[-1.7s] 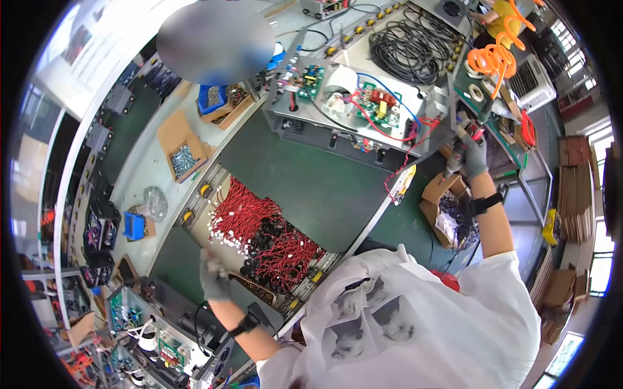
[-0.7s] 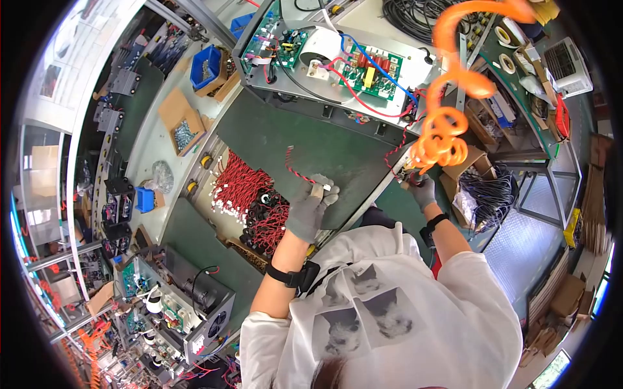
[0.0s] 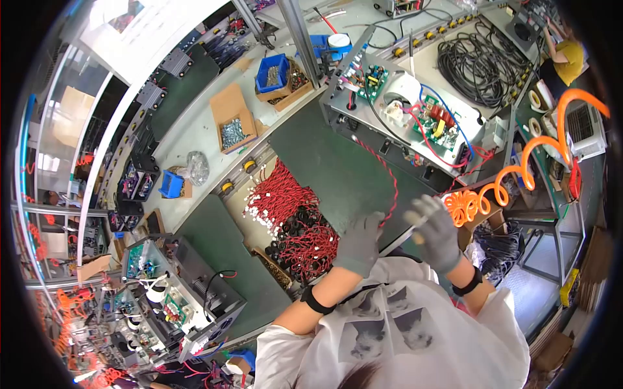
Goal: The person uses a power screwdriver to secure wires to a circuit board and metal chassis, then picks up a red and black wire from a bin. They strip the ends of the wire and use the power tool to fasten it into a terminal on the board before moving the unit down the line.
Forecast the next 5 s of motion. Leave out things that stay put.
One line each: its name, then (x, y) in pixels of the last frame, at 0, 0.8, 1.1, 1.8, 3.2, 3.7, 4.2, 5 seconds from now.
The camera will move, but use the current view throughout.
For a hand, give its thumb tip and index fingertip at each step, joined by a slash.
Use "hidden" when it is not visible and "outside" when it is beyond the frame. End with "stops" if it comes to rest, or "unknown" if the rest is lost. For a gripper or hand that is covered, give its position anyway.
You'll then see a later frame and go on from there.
red and black twisted wire: (389, 173) (345, 146) hidden hidden hidden hidden hidden hidden
left hand: (379, 230)/(378, 216) (341, 170)/(339, 157) (364, 150)/(355, 134) (373, 116)/(362, 114) (392, 126)/(388, 94) (388, 133)/(387, 95) (390, 133)/(389, 91) (391, 128)/(389, 100)
right hand: (416, 228)/(410, 213) (364, 137)/(366, 133) (371, 81)/(374, 80) (371, 83)/(369, 82) (368, 80)/(370, 74) (370, 77)/(372, 74) (377, 75)/(376, 68) (370, 82)/(373, 78)

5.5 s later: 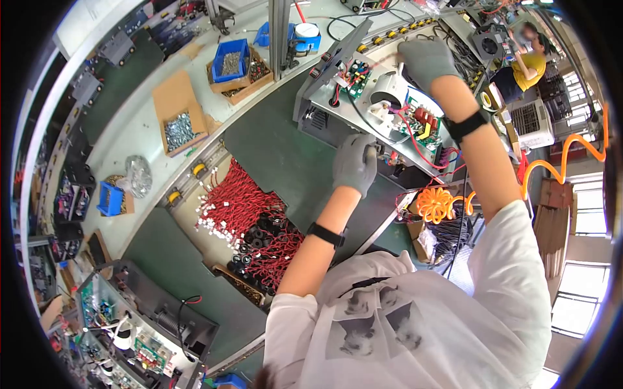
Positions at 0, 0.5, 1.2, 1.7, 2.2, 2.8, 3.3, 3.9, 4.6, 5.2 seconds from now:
open metal chassis with circuit boards: (385, 117) (385, 117) (385, 117) (385, 117) (385, 117) (385, 117) (396, 117) (361, 117) (354, 128) (326, 141)
red and black twisted wire: hidden (390, 100) (397, 113) (385, 89) (386, 88) (380, 90) (316, 74) stops
left hand: (372, 150)/(375, 138) (403, 175)/(398, 162) (399, 176)/(387, 155) (390, 144)/(371, 140) (390, 141)/(377, 139) (388, 141)/(375, 139) (425, 166)/(424, 166) (319, 133)/(326, 140) (381, 217)/(380, 221) (303, 238)/(301, 248)
right hand: (407, 60)/(408, 56) (418, 134)/(407, 142) (409, 171)/(410, 165) (434, 141)/(438, 140) (426, 139)/(431, 137) (427, 137)/(424, 133) (484, 153)/(486, 142) (472, 146)/(470, 141) (399, 207)/(398, 197) (434, 152)/(440, 150)

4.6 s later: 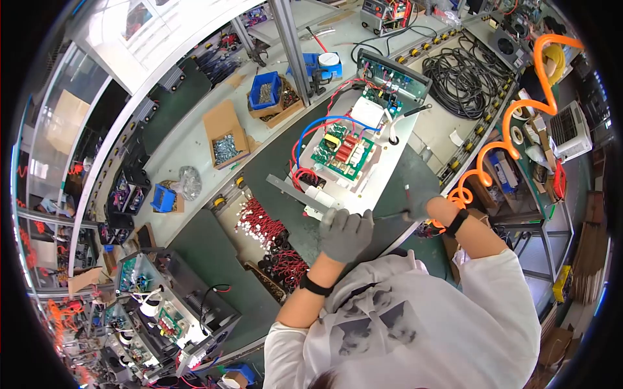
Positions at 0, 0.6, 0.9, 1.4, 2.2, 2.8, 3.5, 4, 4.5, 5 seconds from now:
open metal chassis with circuit boards: (352, 144) (332, 156) stops
left hand: (367, 217)/(364, 220) (296, 227)/(292, 234) (304, 221)/(299, 222) (394, 188)/(376, 165) (388, 159)/(371, 139) (400, 201)/(398, 195) (396, 204)/(399, 197) (396, 205)/(398, 197) (329, 210)/(325, 193) (331, 219)/(322, 209)
right hand: (406, 217)/(409, 208) (436, 162)/(443, 159) (424, 147)/(432, 150) (435, 174)/(430, 173) (410, 158)/(407, 158) (405, 125)/(405, 120) (400, 125)/(410, 121) (397, 125)/(403, 122) (406, 126)/(406, 120) (441, 101)/(431, 87)

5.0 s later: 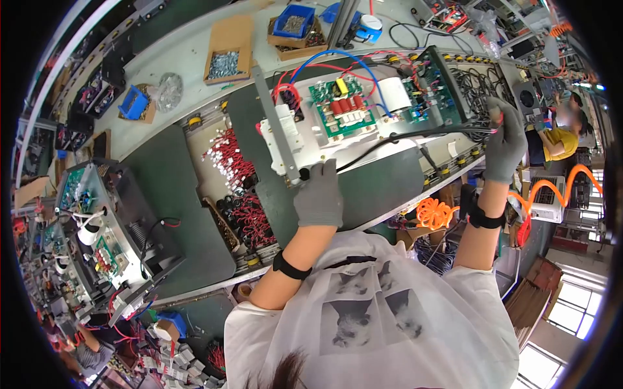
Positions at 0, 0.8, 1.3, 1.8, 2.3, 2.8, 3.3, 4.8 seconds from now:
left hand: (336, 178)/(329, 163) (317, 188)/(320, 171) (319, 181)/(314, 171) (327, 173)/(322, 159) (324, 168)/(323, 154) (324, 166)/(324, 153) unknown
right hand: (501, 116)/(499, 100) (522, 116)/(521, 99) (479, 115)/(475, 102) (434, 123)/(429, 113) (434, 121)/(426, 113) (435, 117)/(429, 112) (431, 115)/(427, 110) (430, 118)/(427, 111)

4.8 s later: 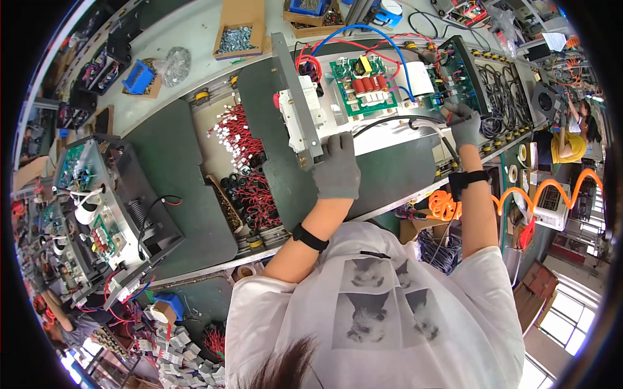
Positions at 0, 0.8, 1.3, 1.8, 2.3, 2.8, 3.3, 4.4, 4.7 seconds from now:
left hand: (345, 153)/(345, 136) (378, 177)/(385, 157) (421, 134)/(418, 124) (412, 131)/(417, 116) (430, 106)/(428, 105) (399, 84)/(398, 78) (421, 127)/(424, 116) (426, 103)/(418, 97) (448, 125)/(438, 121)
right hand: (449, 108)/(447, 101) (443, 131)/(443, 121) (466, 127)/(464, 119) (464, 118)/(463, 109) (448, 125)/(449, 116) (419, 131)/(423, 115) (432, 118)/(430, 115) (395, 117)/(395, 113) (395, 118)/(391, 115)

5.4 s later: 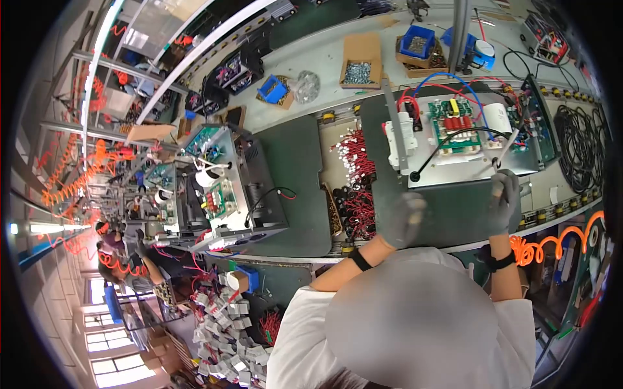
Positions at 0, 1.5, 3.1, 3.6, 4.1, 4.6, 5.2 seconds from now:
left hand: (419, 209)/(420, 199) (397, 278)/(398, 253) (504, 173)/(510, 149) (517, 134)/(512, 117) (463, 148)/(464, 154) (440, 165)/(451, 171) (343, 222)/(335, 212)
right hand: (495, 183)/(494, 177) (463, 241)/(471, 220) (515, 196)/(521, 174) (491, 166)/(495, 157) (499, 161)/(500, 158) (501, 154)/(508, 146) (485, 281)/(490, 276)

